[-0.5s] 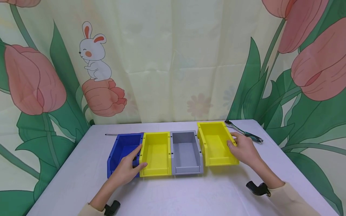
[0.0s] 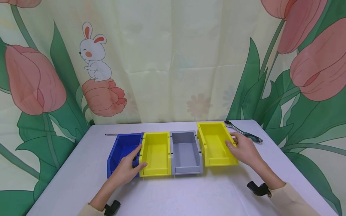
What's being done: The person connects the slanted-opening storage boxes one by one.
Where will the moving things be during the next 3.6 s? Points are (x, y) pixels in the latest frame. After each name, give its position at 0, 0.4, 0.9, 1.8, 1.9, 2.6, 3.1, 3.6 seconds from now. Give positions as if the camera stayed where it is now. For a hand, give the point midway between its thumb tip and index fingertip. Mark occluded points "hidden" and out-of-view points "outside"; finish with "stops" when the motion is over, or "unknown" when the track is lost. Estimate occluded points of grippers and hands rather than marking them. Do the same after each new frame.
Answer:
right hand: (230, 139) (226, 136) (214, 135) (204, 137) (203, 137) (202, 138) (202, 140) (201, 143)

